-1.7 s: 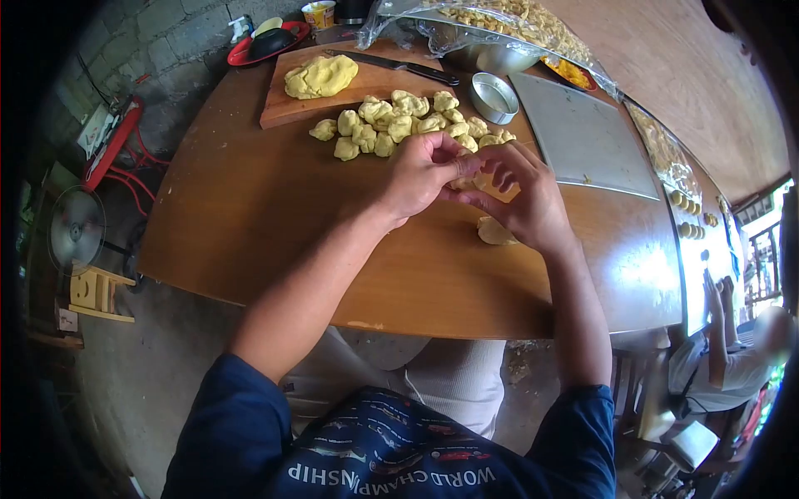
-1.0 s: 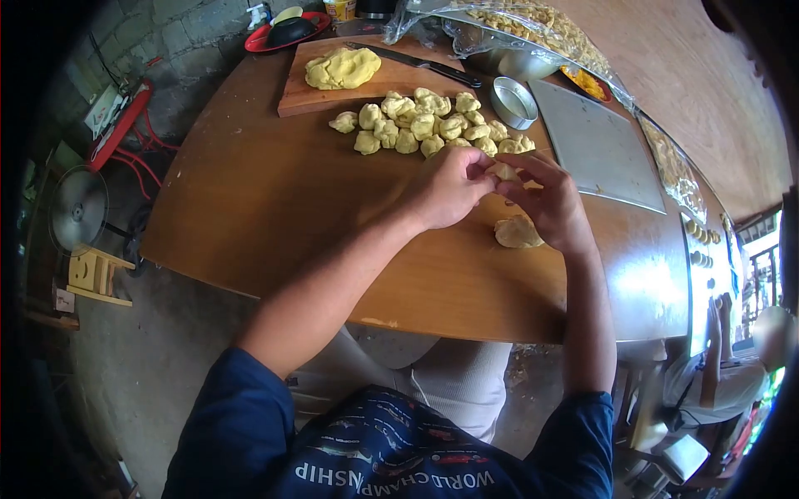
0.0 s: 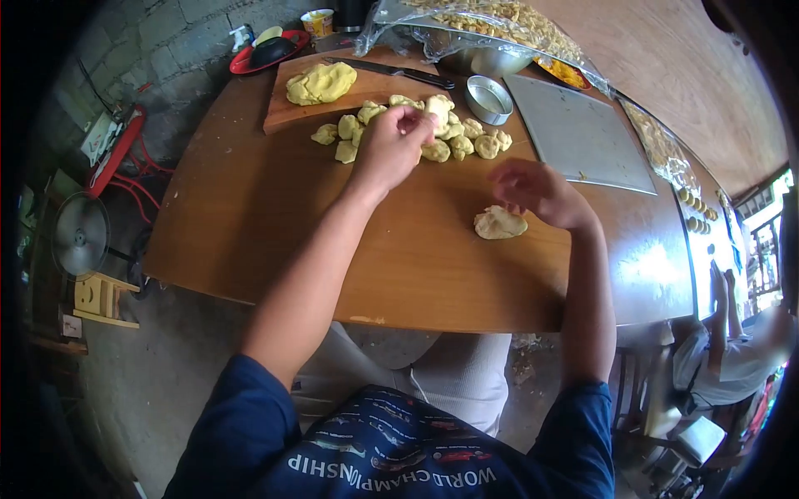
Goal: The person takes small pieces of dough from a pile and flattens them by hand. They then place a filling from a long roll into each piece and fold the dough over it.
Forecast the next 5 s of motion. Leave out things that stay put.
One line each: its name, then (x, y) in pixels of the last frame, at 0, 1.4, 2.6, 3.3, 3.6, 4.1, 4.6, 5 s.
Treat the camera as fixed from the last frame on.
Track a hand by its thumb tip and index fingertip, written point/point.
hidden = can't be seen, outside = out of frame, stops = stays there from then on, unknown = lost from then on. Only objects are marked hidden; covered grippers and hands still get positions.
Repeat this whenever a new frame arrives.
flattened dough piece: (499, 223) (488, 179) (494, 178) (493, 184) (494, 181) (483, 215) stops
small dough lump: hidden hidden hidden hidden (450, 161) (426, 146) (465, 164) (482, 163)
left hand: (435, 119)/(431, 125) (486, 178)/(490, 167) (491, 168)/(493, 164) (489, 176)/(489, 169) (475, 173)/(473, 172) (441, 144)/(450, 138) (480, 178)/(481, 155) (496, 184)/(489, 161)
right hand: (500, 189)/(492, 175) (496, 177)/(477, 184) (502, 161)/(489, 182) (488, 168)/(480, 177) (474, 188)/(480, 170) (472, 210)/(482, 216) (474, 179)/(483, 168) (494, 169)/(492, 173)

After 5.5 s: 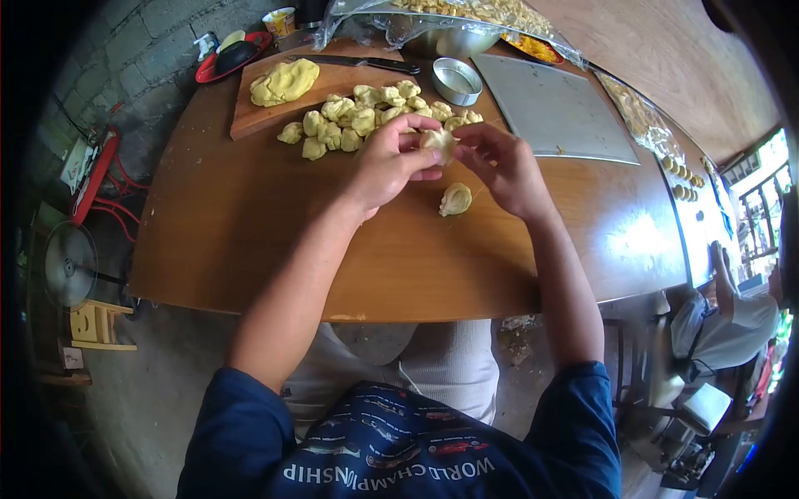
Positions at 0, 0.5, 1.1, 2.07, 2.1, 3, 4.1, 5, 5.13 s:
flattened dough piece: (456, 200) (456, 200) (462, 176) (460, 156) (460, 155) (464, 162) (461, 169) (463, 164) (462, 157)
small dough lump: (437, 145) (442, 143) (426, 165) (424, 166) (424, 165) (403, 138) (424, 176) (375, 95) hidden
left hand: (441, 146)/(443, 135) (453, 150)/(451, 154) (462, 184)/(451, 174) (442, 151)/(452, 148) (443, 150)/(451, 148) (404, 133)/(414, 116) (419, 176)/(425, 162) (352, 107)/(345, 84) (353, 108)/(349, 85)
right hand: (455, 154)/(457, 139) (451, 167)/(456, 155) (456, 191)/(459, 169) (460, 159)/(463, 155) (459, 159)/(463, 155) (463, 163)/(466, 159) (460, 170)/(465, 162) (465, 163)/(473, 161) (463, 156)/(467, 156)

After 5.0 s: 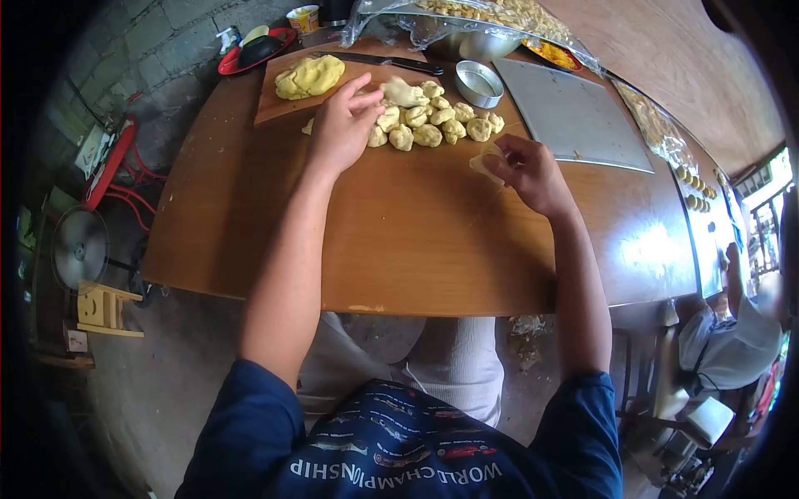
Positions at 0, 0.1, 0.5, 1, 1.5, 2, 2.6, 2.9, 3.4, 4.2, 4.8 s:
flattened dough piece: (486, 163) (484, 157) (468, 146) (473, 151) (466, 154) (472, 150) (466, 173) (471, 158) (466, 163) (382, 256) (377, 258)
left hand: (379, 103)/(372, 81) (380, 104)/(377, 82) (477, 170)/(473, 146) (470, 160)/(471, 149) (465, 150)/(463, 143) (472, 160)/(473, 139) (463, 158)/(462, 150) (467, 151)/(466, 144) (465, 161)/(464, 158) (365, 252)/(365, 238) (365, 280)/(369, 228)
right hand: (487, 162)/(494, 161) (485, 155)/(489, 156) (478, 155)/(475, 149) (478, 156)/(472, 148) (477, 165)/(475, 137) (474, 161)/(474, 148) (471, 166)/(470, 150) (477, 152)/(473, 148) (472, 152)/(466, 150) (393, 255)/(401, 237) (388, 297)/(388, 245)

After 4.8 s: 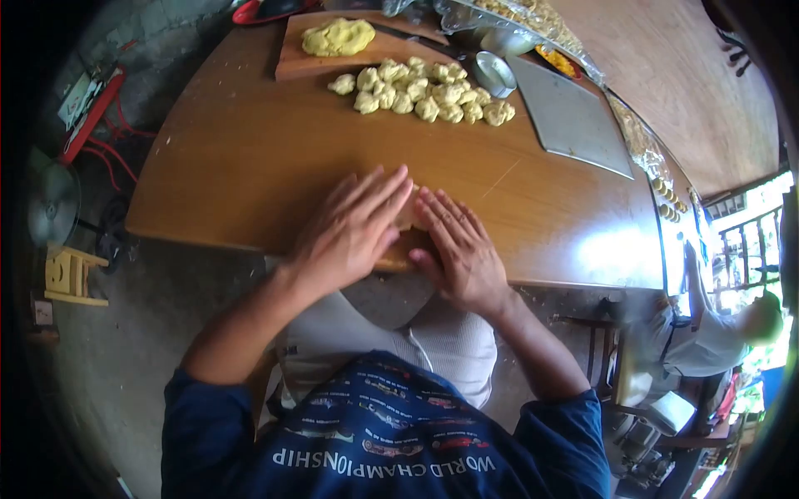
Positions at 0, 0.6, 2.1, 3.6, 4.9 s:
flattened dough piece: (411, 212) (428, 207) (420, 212) (412, 209) (410, 215)
left hand: (395, 233)/(408, 182) (413, 236)/(417, 195) (401, 251)/(415, 197) (383, 256)/(407, 224) (395, 221)/(395, 183)
right hand: (417, 252)/(424, 201) (554, 154)/(561, 146) (435, 258)/(438, 214) (435, 255)/(418, 224) (435, 230)/(434, 203)

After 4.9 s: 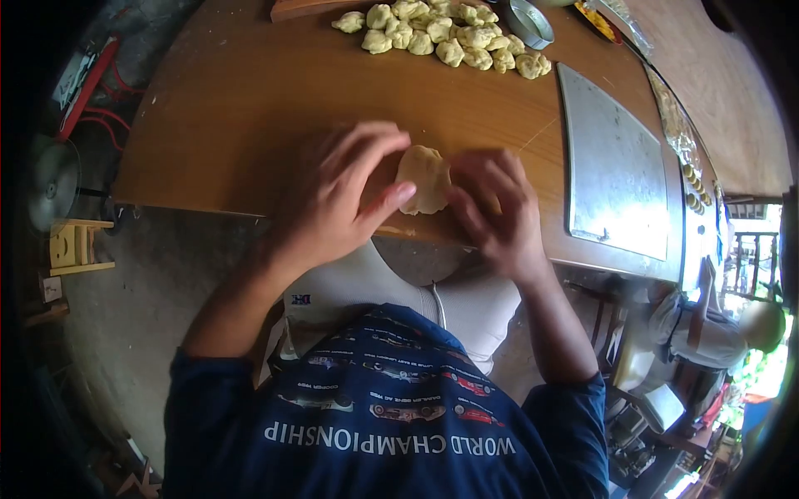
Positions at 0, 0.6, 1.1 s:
left hand: (405, 187)/(406, 141) (407, 171)/(405, 112) (407, 151)/(409, 105)
right hand: (452, 200)/(454, 167) (427, 170)/(453, 114) (428, 157)/(458, 106)

